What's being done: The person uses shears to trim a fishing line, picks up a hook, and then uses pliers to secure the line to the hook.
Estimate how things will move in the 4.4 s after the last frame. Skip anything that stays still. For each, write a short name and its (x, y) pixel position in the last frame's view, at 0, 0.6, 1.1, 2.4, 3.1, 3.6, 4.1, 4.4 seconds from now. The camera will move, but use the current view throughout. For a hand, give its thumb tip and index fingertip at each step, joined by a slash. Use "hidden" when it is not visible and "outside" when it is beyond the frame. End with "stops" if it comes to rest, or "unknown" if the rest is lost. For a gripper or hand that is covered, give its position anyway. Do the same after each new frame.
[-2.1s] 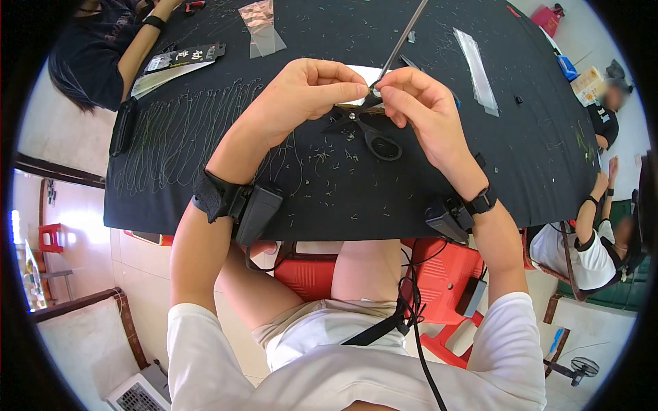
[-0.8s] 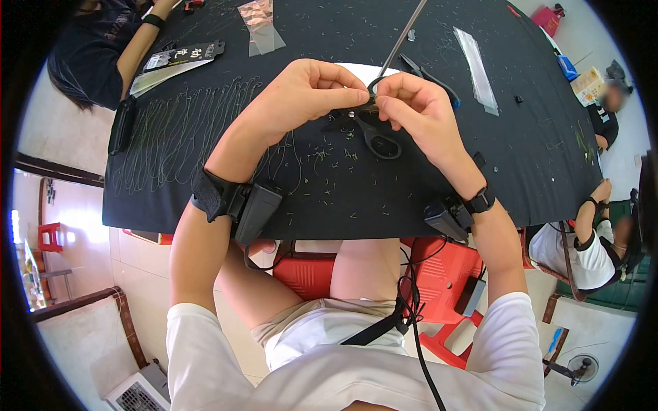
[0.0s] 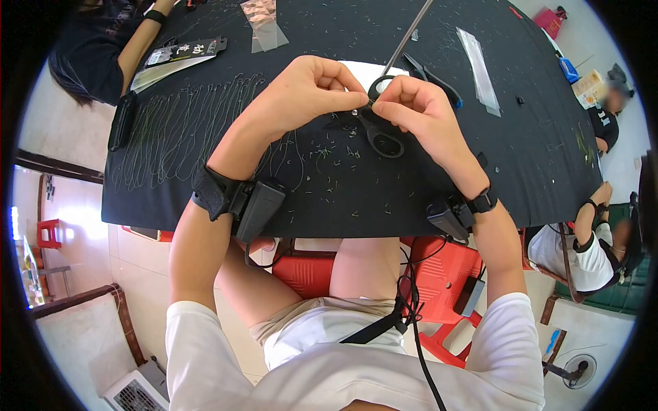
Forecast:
right hand: (381, 106)/(379, 106) (386, 99)/(387, 94) (384, 100)/(380, 97) (386, 100)/(382, 88) (382, 107)/(383, 99) (386, 105)/(390, 89) (383, 105)/(385, 94) (382, 108)/(382, 96)

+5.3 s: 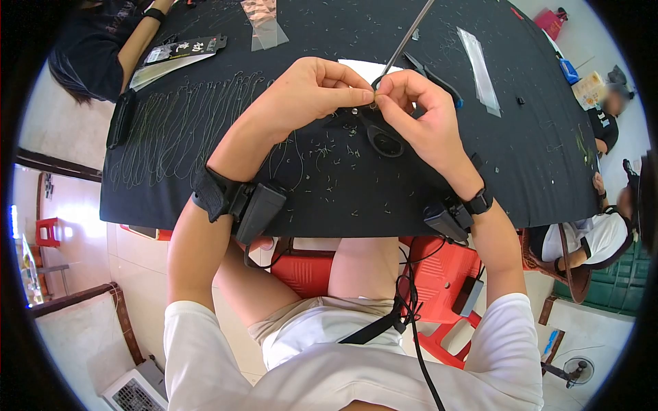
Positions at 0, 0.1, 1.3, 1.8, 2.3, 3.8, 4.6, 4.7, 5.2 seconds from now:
black pliers with blue-trimmed handles: (429, 74) (429, 74) (429, 74) (429, 74) (432, 77) (393, 84) stops
small fishing hook with thin line: (374, 98) (375, 94) (376, 88) (374, 88) (354, 62) (356, 68) stops
left hand: (371, 97)/(369, 97) (371, 95)/(369, 95) (369, 85)/(370, 90) (365, 85)/(365, 89) (342, 60)/(344, 65) (348, 66)/(347, 70) stops
right hand: (380, 103)/(381, 94) (384, 98)/(386, 87) (385, 98)/(385, 88) (393, 89)/(392, 83) (428, 95)/(438, 87) (410, 114)/(423, 108) (410, 115)/(421, 107) (411, 113)/(418, 105) (414, 113)/(426, 108)

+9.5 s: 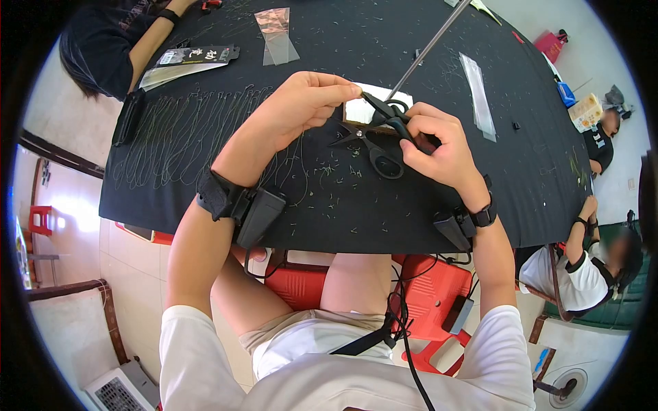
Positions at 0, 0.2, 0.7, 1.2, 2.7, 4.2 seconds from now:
left hand: (354, 88)/(358, 95) (358, 88)/(357, 89) (356, 90)/(354, 93) (347, 88)/(344, 88) (354, 94)/(351, 97) (355, 94)/(352, 97)

